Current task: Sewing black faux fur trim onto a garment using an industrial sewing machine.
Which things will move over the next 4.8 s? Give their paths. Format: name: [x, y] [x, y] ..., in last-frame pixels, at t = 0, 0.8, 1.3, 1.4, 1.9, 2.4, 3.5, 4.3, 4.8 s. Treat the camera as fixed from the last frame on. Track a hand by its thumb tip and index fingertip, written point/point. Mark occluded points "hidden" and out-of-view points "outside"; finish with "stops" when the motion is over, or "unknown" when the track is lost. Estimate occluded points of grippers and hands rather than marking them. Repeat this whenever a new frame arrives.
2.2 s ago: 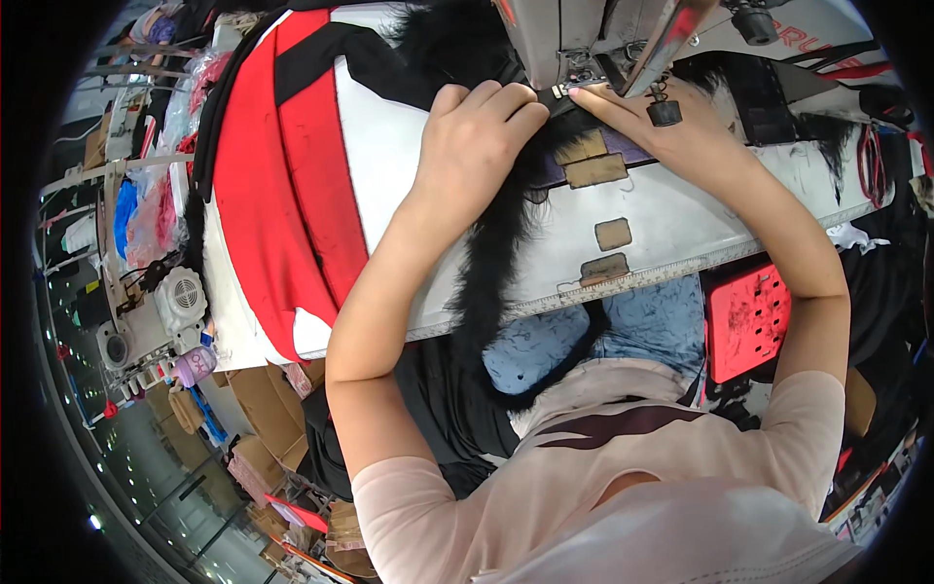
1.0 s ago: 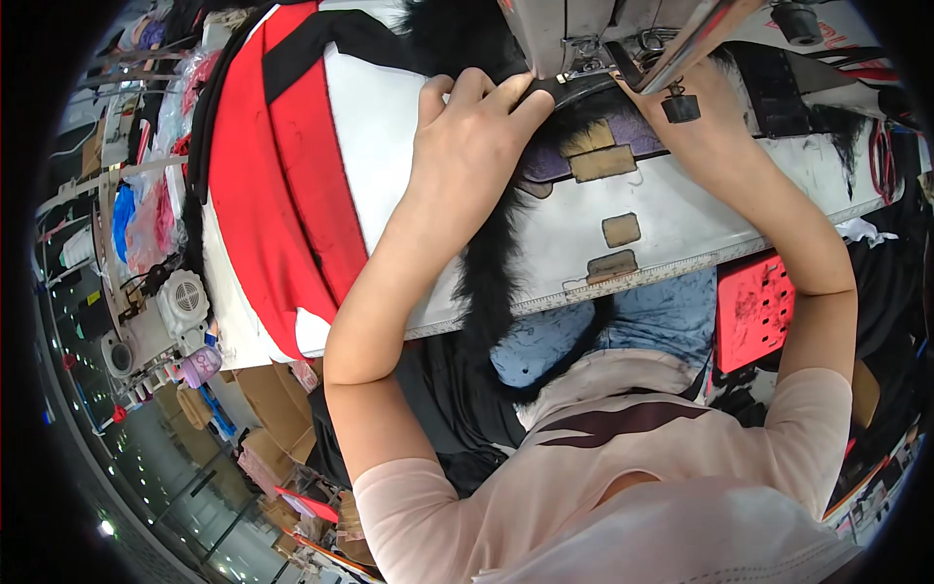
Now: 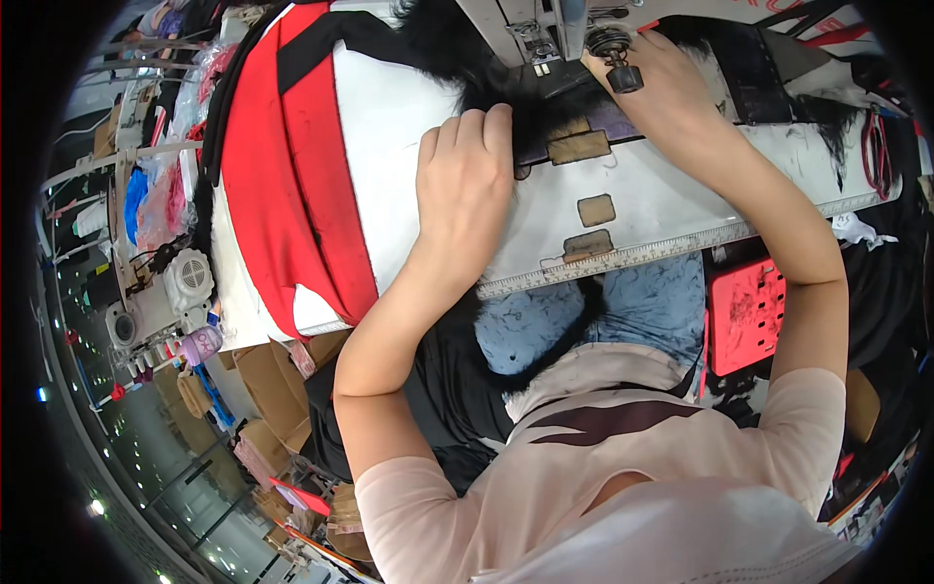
black faux fur trim: [525, 139] [494, 235] [474, 229] [474, 231] [470, 233] [473, 240] [484, 203] [473, 191] [463, 214]
black garment with straps: [430, 29] [428, 33] [437, 30] [436, 31] [434, 32] [431, 32] [429, 12] [388, 11] [376, 23]
left hand: [490, 150]/[501, 108] [518, 134]/[539, 97] [505, 123]/[533, 84] [507, 125]/[534, 85] [511, 119]/[529, 86] [517, 117]/[529, 87] [473, 105]/[488, 87] [454, 93]/[468, 61] [471, 117]/[486, 84]
right hand: [621, 81]/[613, 68] [627, 97]/[626, 92] [614, 81]/[613, 67] [617, 81]/[601, 66] [626, 85]/[574, 68] [616, 84]/[585, 67] [602, 89]/[566, 62] [586, 99]/[571, 80] [568, 95]/[556, 69]

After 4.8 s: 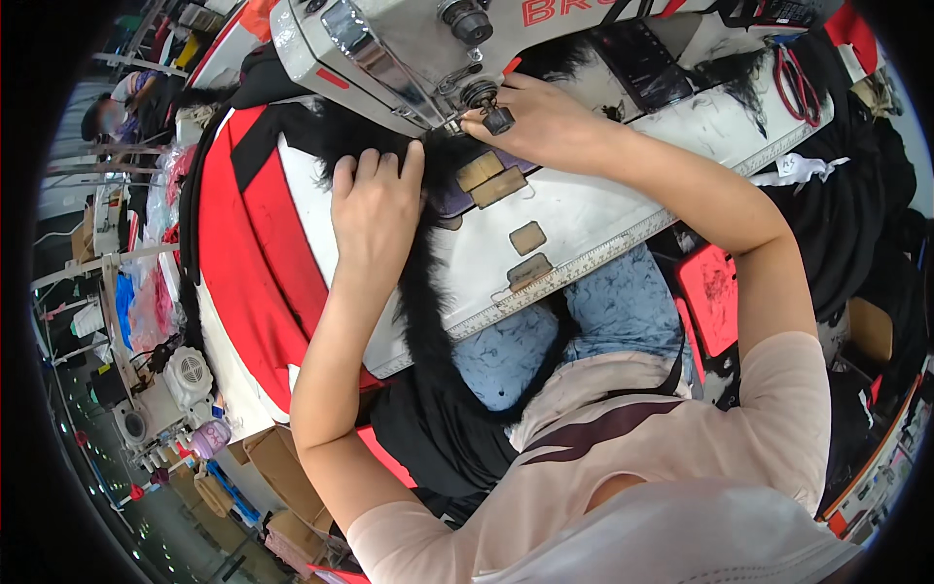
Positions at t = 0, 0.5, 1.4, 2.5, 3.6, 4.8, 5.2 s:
black faux fur trim: [417, 270] [396, 295] [414, 295] stops
black garment with straps: [306, 117] [341, 102] [351, 106] [329, 120] [352, 103] [328, 119] [364, 148]
left hand: [405, 183]/[410, 150] [392, 178]/[410, 137] [440, 183]/[447, 147] [427, 181]/[446, 153] [435, 171]/[447, 143] [420, 183]/[412, 150] [412, 202]/[405, 180]
right hand: [484, 140]/[468, 120] [501, 127]/[475, 121] [526, 130]/[480, 127] [516, 145]/[485, 138] [533, 116]/[531, 106] [542, 128]/[526, 113] [532, 128]/[517, 116]

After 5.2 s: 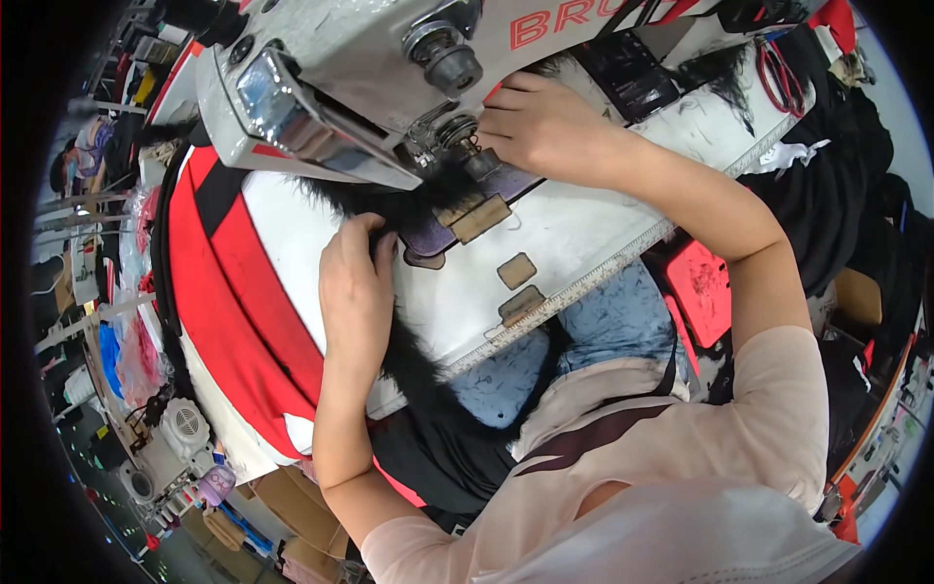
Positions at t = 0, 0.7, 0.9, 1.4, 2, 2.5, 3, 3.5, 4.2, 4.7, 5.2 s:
black faux fur trim: [401, 343] [406, 339] [407, 340] [410, 332] [404, 320] [415, 307] [415, 319] [398, 341] [420, 347] [425, 360] [426, 345]
black garment with straps: [328, 190] [310, 144] [314, 139] [323, 138] [318, 135] [314, 144] [301, 174] [309, 160] [325, 162] [328, 165] [328, 153]
left hand: [386, 242]/[376, 219] [411, 230]/[421, 190] [415, 227]/[422, 187] [414, 207]/[422, 172] [386, 184]/[390, 168] [245, 132]/[229, 119] [341, 254]/[320, 227] [391, 213]/[397, 185] [434, 211]/[437, 177] [421, 222]/[419, 193] [424, 200]/[424, 177]
right hand: [507, 149]/[490, 138] [520, 158]/[511, 148] [515, 153]/[501, 140] [521, 136]/[509, 126] [514, 131]/[499, 119] [500, 121]/[442, 131] [503, 133]/[449, 132] [467, 146]/[461, 123] [536, 139]/[486, 132] [508, 158]/[454, 159] [518, 145]/[501, 139]

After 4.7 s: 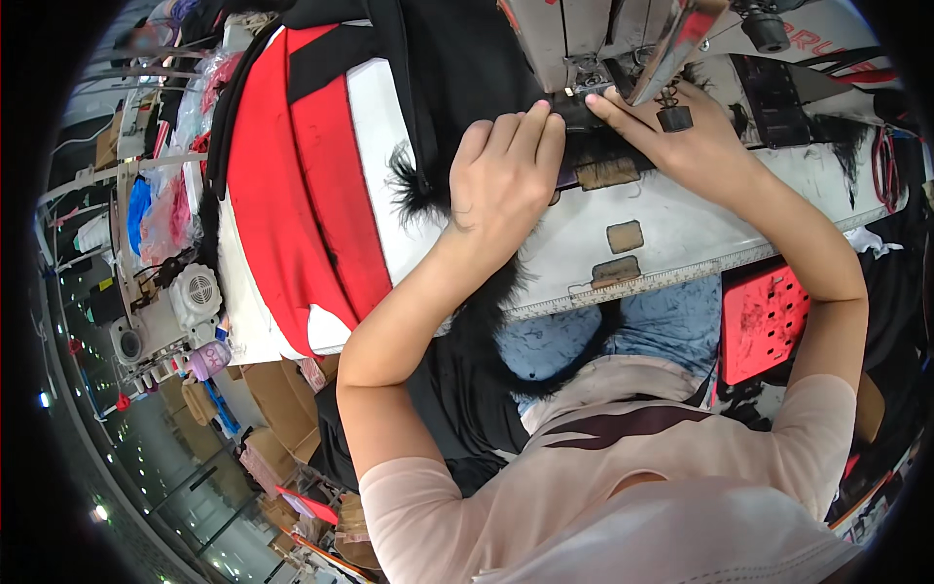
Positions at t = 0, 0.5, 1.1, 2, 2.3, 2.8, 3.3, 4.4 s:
black garment with straps: [460, 61] [464, 51] [463, 55] [441, 76] [453, 59] [466, 60] [443, 71] [450, 51]
left hand: [539, 152]/[549, 123] [549, 132]/[559, 110] [550, 144]/[563, 107] [538, 142]/[555, 105] [540, 148]/[555, 112] [548, 140]/[559, 102] [538, 131]/[550, 99] [549, 128]/[560, 104]
right hand: [643, 126]/[594, 104] [656, 117]/[643, 104] [656, 115]/[648, 100] [642, 116]/[632, 94] [650, 116]/[647, 102] [658, 106]/[646, 89] [649, 110]/[643, 94] [623, 116]/[616, 104]

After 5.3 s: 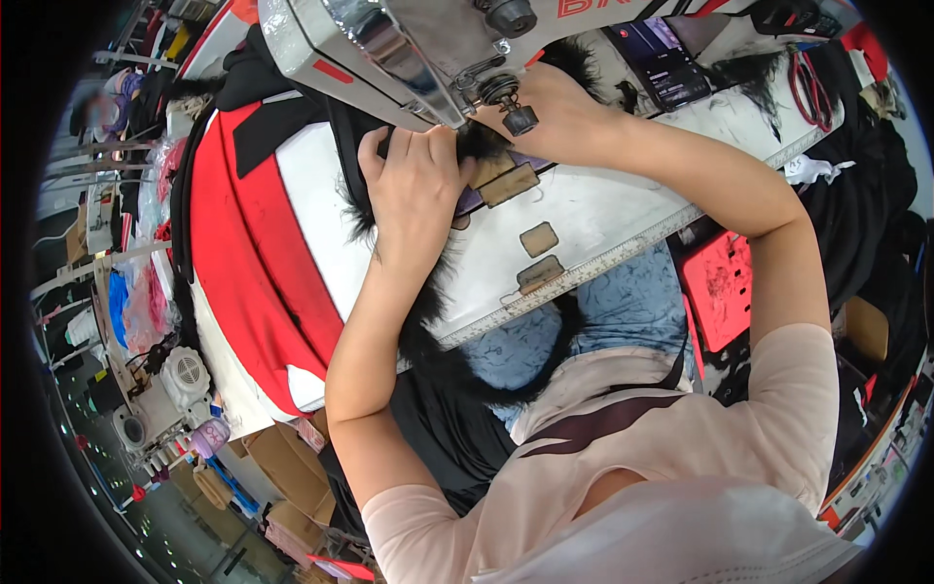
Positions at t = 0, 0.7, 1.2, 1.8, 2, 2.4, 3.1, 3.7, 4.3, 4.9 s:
black faux fur trim: [428, 299] [429, 301] [428, 335] [429, 333] [428, 335] [431, 340] [433, 335] [427, 327] [434, 314] [444, 331]
black garment with straps: [343, 120] [343, 123] [359, 121] [383, 93] [383, 94] [388, 93] [374, 97] [378, 127] [394, 132] [371, 103]
left hand: [459, 160]/[450, 131] [449, 158]/[443, 145] [443, 182]/[440, 149] [448, 179]/[447, 136] [453, 183]/[450, 140] [449, 184]/[452, 140] [446, 175]/[448, 129] [435, 175]/[439, 136] [454, 164]/[460, 137] [430, 182]/[434, 149]
right hand: [505, 132]/[504, 125] [507, 129]/[504, 124] [504, 138]/[486, 122] [541, 122]/[530, 109] [547, 116]/[539, 106] [559, 112]/[544, 100] [502, 116]/[520, 104] [513, 115]/[510, 107] [537, 105]/[526, 95] [526, 128]/[518, 108]

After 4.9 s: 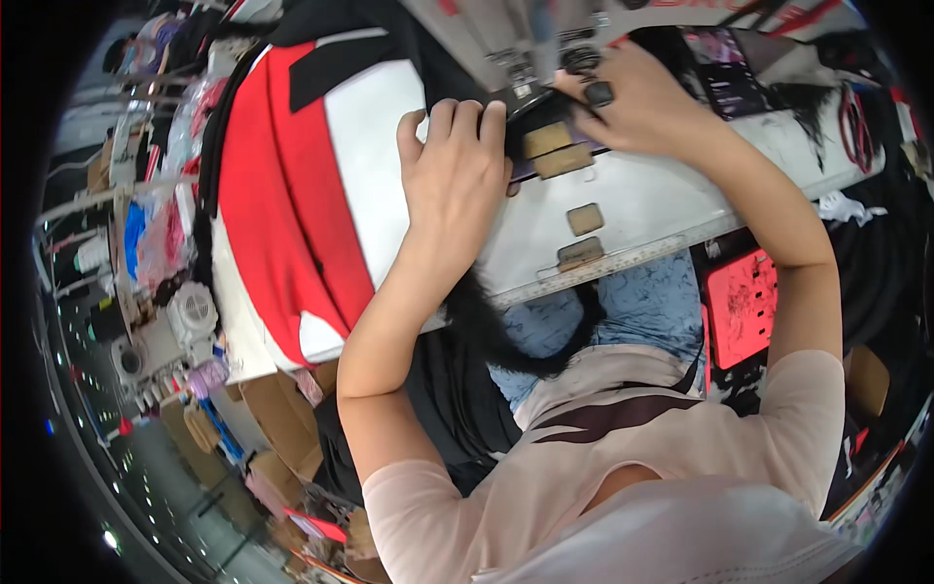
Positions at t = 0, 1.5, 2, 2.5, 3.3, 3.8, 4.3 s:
black garment with straps: [430, 61] [434, 60] [444, 62] stops
left hand: [479, 148]/[488, 116] [495, 143]/[500, 111] [493, 153]/[500, 111] [499, 162]/[498, 121] [499, 151]/[510, 117] [494, 146]/[505, 108] [498, 145]/[510, 109]
right hand: [581, 111]/[576, 91] [554, 100]/[557, 92] [587, 109]/[565, 94] [615, 104]/[609, 92] [569, 96]/[564, 85] [586, 104]/[572, 88] [586, 96]/[567, 85]

